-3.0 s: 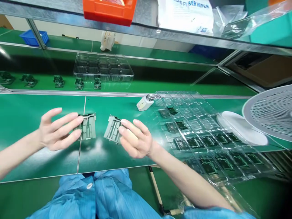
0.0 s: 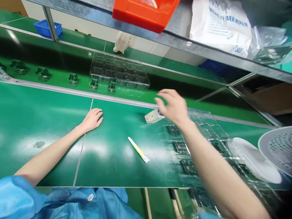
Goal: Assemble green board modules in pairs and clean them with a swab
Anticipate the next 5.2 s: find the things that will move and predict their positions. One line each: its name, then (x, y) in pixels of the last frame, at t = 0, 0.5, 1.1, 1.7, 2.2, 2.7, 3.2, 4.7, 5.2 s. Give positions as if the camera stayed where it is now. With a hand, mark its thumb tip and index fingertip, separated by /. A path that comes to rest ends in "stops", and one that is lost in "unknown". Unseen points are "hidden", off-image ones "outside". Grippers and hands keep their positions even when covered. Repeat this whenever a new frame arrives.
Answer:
green board module: (112, 88) (103, 85) (101, 84) (104, 84) (102, 138) (102, 160) (101, 162) (106, 168) (99, 163)
green board module: (94, 85) (94, 85) (93, 84) (96, 86) (89, 137) (86, 161) (89, 160) (102, 173) (86, 160)
right hand: (155, 97)/(153, 93) (103, 85)/(105, 82) (100, 88)/(102, 82) (108, 88)/(112, 83) (97, 139)/(99, 129) (96, 167)/(103, 146) (95, 171)/(103, 150) (99, 184)/(110, 161) (95, 172)/(102, 154)

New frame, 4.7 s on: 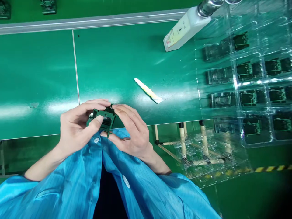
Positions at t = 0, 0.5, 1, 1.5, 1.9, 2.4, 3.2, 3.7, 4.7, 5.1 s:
green board module: (109, 116) (105, 113) (90, 120) (98, 121) (106, 116) (104, 119) (102, 116) (102, 116) (106, 109) (106, 109)
green board module: (99, 120) (90, 112) (81, 117) (83, 117) (87, 121) (85, 120) (86, 117) (85, 117) (88, 117) (88, 119)
yellow and white swab: (148, 91) (148, 91) (148, 91) (148, 91) (148, 91) (148, 91) (148, 91) (148, 91) (151, 100) (116, 125)
left hand: (103, 115)/(106, 107) (92, 122)/(89, 100) (86, 131)/(86, 105) (88, 130)/(86, 105) (95, 136)/(85, 105) (90, 132)/(83, 105) (91, 130)/(81, 107) (92, 129)/(81, 106) (93, 128)/(84, 108) (93, 130)/(87, 109)
right hand: (104, 130)/(110, 107) (104, 120)/(108, 103) (95, 126)/(92, 109) (99, 129)/(101, 110) (102, 130)/(106, 105) (101, 130)/(105, 107) (104, 126)/(101, 107) (104, 125)/(101, 106) (152, 106)/(151, 106) (124, 126)/(120, 125)

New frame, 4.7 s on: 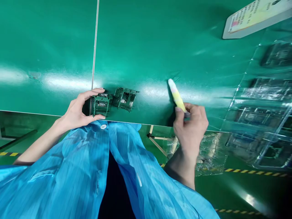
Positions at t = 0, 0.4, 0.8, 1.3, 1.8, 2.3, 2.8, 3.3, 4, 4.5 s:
green board module: (101, 105) (102, 107) (102, 108) (103, 108) (103, 108) (93, 99) (103, 97) (103, 97) (95, 97) (105, 103)
yellow and white swab: (178, 99) (130, 120) (122, 113) (124, 114) (165, 119) (185, 107) (150, 111) (146, 109) (189, 88) (189, 88)
left hand: (104, 119)/(99, 93) (104, 120)/(102, 95) (104, 120)/(104, 95) (104, 120)/(104, 96) (103, 120)/(103, 96) (99, 114)/(95, 82) (121, 115)/(133, 101) (120, 113)/(136, 100) (97, 114)/(95, 79) (108, 119)/(109, 86)
right hand: (177, 107)/(175, 105) (141, 123)/(135, 121) (134, 116)/(127, 114) (133, 117)/(127, 113) (174, 120)/(170, 117) (192, 113)/(186, 110) (159, 111)/(151, 110) (158, 109)/(150, 108) (123, 116)/(133, 83) (123, 115)/(129, 90)

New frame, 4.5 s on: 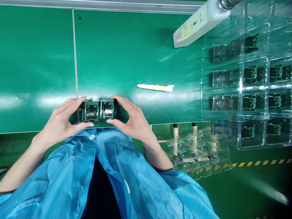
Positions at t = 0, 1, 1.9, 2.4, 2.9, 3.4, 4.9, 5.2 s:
green board module: (108, 108) (114, 98) (117, 72) (135, 110) outside outside hidden hidden
green board module: (91, 111) (77, 96) (76, 78) (117, 105) outside (280, 42) hidden hidden
green board module: hidden outside outside outside outside outside (104, 23) (116, 97)
green board module: hidden hidden hidden hidden hidden hidden outside (96, 94)
left hand: (93, 124)/(90, 95) (66, 104)/(72, 117) (57, 81)/(74, 67) unknown
right hand: (107, 119)/(108, 96) (116, 116)/(108, 121) (125, 81)/(123, 53) (133, 111)/(131, 95) outside outside (92, 38)/(88, 6) (110, 105)/(116, 84)

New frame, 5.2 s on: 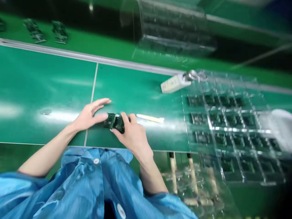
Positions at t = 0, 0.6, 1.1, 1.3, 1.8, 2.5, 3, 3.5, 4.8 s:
green board module: (119, 123) (110, 132) (109, 133) (105, 135) (103, 136) (105, 135) (115, 136) (116, 140) (108, 131)
green board module: (109, 120) (99, 130) (97, 131) (92, 133) (90, 132) (93, 131) (107, 140) (101, 138) (100, 132)
left hand: (109, 112)/(109, 100) (94, 124)/(97, 119) (94, 140)/(93, 117) (91, 134)/(93, 120) (91, 145)/(88, 121) (94, 144)/(92, 121) (103, 149)/(107, 123) (98, 150)/(100, 123) (99, 141)/(109, 124)
right hand: (113, 129)/(120, 113) (105, 139)/(112, 120) (103, 142)/(111, 121) (99, 143)/(108, 121) (99, 144)/(104, 123) (102, 144)/(107, 124) (111, 151)/(109, 123) (107, 150)/(116, 129) (100, 139)/(106, 121)

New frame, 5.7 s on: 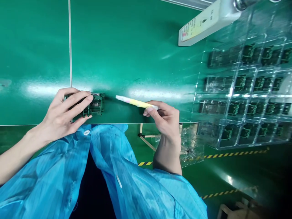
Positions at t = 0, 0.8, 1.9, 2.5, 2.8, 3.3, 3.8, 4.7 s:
green board module: (77, 105) (76, 104) (77, 105) (76, 105) (78, 101) (79, 103) (80, 103) (84, 110)
yellow and white swab: (136, 103) (110, 106) (98, 109) (124, 102) (136, 79) (136, 79) (136, 79) (125, 131)
left hand: (90, 113)/(96, 99) (91, 113)/(99, 96) (91, 117)/(91, 92) (92, 114)/(89, 90) (89, 121)/(74, 80) (80, 116)/(72, 87) (79, 113)/(74, 91) (91, 122)/(87, 98)
right hand: (145, 104)/(141, 103) (123, 106)/(118, 104) (110, 109)/(103, 109) (136, 104)/(130, 101) (143, 98)/(152, 81) (98, 114)/(100, 83) (133, 93)/(144, 70) (134, 131)/(130, 127)

